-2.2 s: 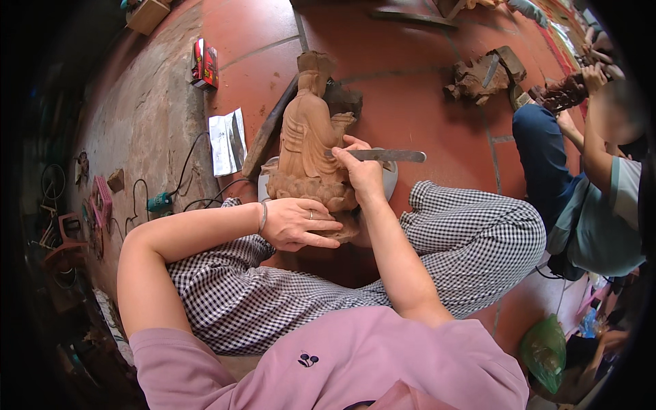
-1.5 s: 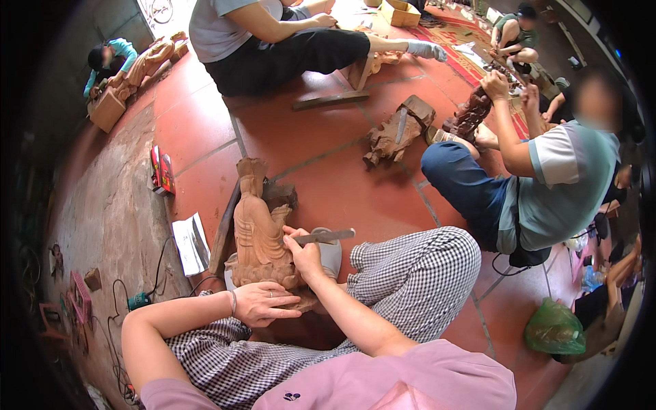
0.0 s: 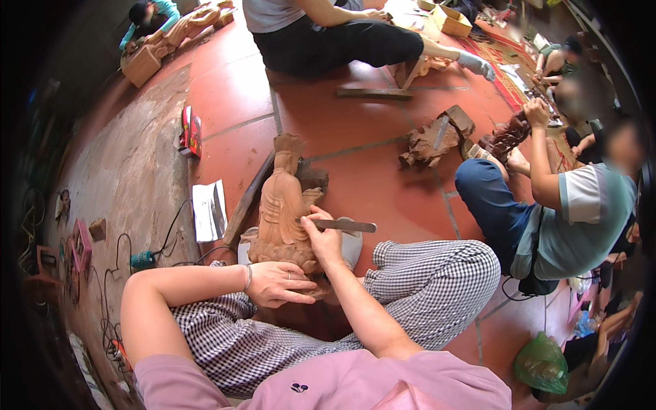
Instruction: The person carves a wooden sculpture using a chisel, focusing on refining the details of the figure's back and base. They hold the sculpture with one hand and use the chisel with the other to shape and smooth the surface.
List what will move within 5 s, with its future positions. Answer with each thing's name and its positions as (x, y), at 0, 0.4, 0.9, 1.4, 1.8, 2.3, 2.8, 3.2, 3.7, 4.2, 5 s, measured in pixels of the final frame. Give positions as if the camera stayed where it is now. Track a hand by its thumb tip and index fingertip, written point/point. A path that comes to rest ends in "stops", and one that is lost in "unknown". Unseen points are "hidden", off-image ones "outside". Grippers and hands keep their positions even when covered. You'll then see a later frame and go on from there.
flat metal chisel blade: (340, 224) (359, 221) (335, 244) (333, 235) (326, 232) (328, 241) (324, 232) (333, 230) (346, 231) (341, 208) (300, 190)
right hand: (304, 219)/(307, 221) (319, 213)/(323, 216) (304, 226)/(308, 224) (303, 220)/(306, 217) (300, 216)/(302, 214) (298, 219)/(301, 217) (297, 216)/(301, 214) (304, 218)/(307, 216) (307, 223)/(311, 222) (310, 221)/(316, 216) (303, 213)/(297, 208)

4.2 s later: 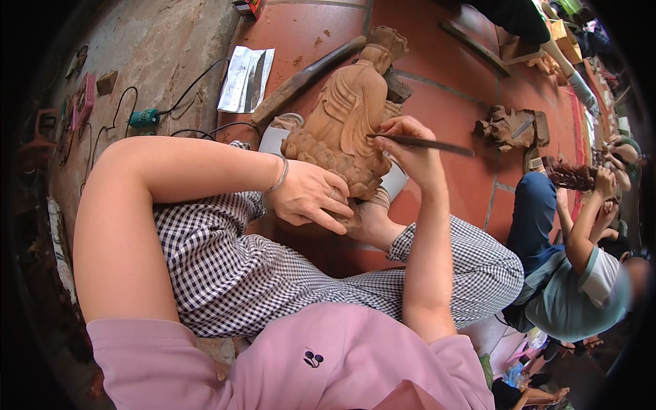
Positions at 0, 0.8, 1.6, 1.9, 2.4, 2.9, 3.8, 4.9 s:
flat metal chisel blade: (421, 142) (385, 98) (381, 96) (380, 95) (419, 180) (397, 174) (390, 110) (380, 117)
right hand: (379, 139)/(387, 136) (376, 125)/(372, 117) (371, 122)/(370, 114) (370, 123)/(369, 112) (381, 144)/(388, 143) (370, 145)/(375, 140) (378, 135)/(376, 127) (377, 131)/(378, 121)

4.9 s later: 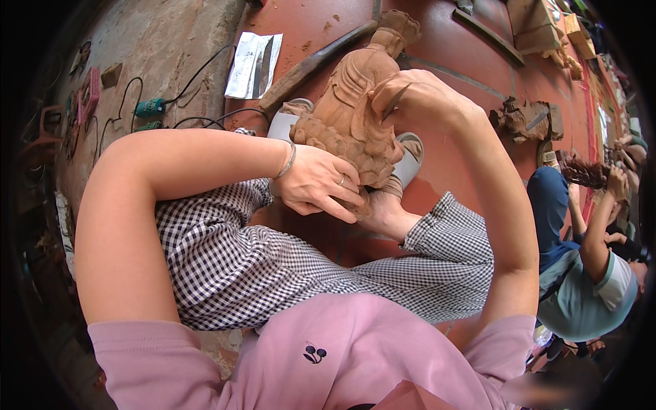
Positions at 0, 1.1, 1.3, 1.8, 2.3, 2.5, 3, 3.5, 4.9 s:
flat metal chisel blade: (394, 102) (436, 167) (420, 154) (422, 156) (416, 152) (418, 155) (426, 149) (419, 133) (409, 158)
left hand: (319, 206)/(355, 222) (317, 207)/(353, 221) (317, 205)/(352, 220) (312, 203)/(352, 220) (308, 201)/(351, 218) (304, 201)/(349, 218) (302, 201)/(348, 217) (308, 197)/(349, 215) (311, 198)/(352, 217)
right hand: (391, 118)/(392, 107) (408, 132)/(407, 137) (390, 124)/(390, 131) (391, 125)/(389, 131) (389, 124)/(388, 130) (386, 124)/(384, 127) (397, 124)/(404, 123) (422, 132)/(422, 104) (387, 125)/(391, 122)

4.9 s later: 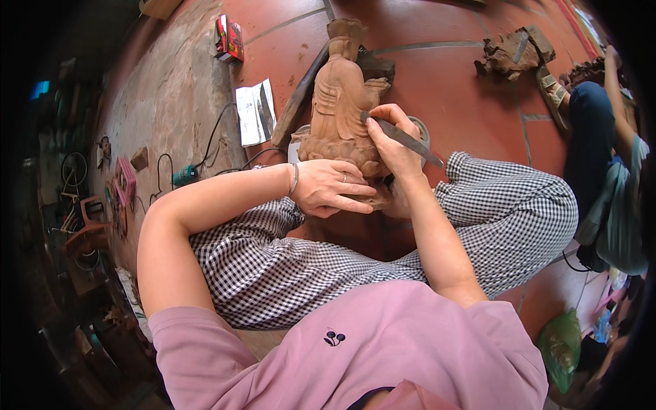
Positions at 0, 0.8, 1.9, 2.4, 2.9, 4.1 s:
flat metal chisel blade: (403, 138) (404, 135) (401, 138) (404, 140) (390, 140) (399, 147)

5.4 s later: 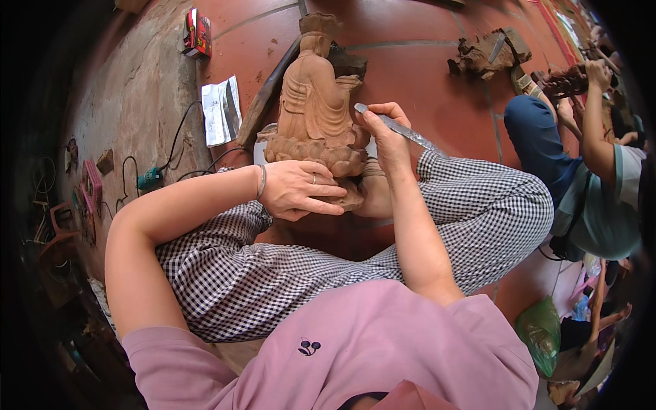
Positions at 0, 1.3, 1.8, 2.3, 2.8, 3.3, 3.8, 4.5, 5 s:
carved wooden Buddha statue: (316, 113) (309, 112) (308, 113) (304, 120) stops
flat metal chisel blade: (400, 129) (389, 124) (386, 126) (339, 89) (324, 71) (381, 116) (374, 86) (366, 72) (376, 74)
right hand: (362, 114)/(365, 110) (346, 119)/(347, 120) (342, 125)/(345, 123) (335, 121)/(330, 115) (318, 102)/(311, 91) (338, 119)/(344, 112) (331, 100)/(339, 94) (326, 99)/(339, 101) (326, 93)/(337, 90)

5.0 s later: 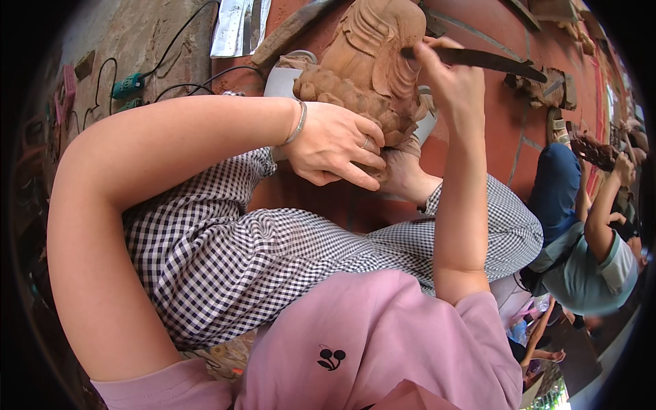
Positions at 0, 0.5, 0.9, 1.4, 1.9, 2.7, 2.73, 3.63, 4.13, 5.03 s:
flat metal chisel blade: (475, 58) (461, 64) (467, 67) (459, 82) (450, 90) (454, 94) (451, 96) (454, 92) (452, 94) (465, 100)
right hand: (411, 48)/(416, 48) (405, 56)/(413, 55) (408, 60)/(414, 57) (407, 70)/(408, 64) (404, 76)/(406, 67) (407, 72)/(405, 69) (405, 76)/(404, 72) (413, 73)/(410, 75) (412, 77)/(410, 82) (419, 83)/(413, 87)

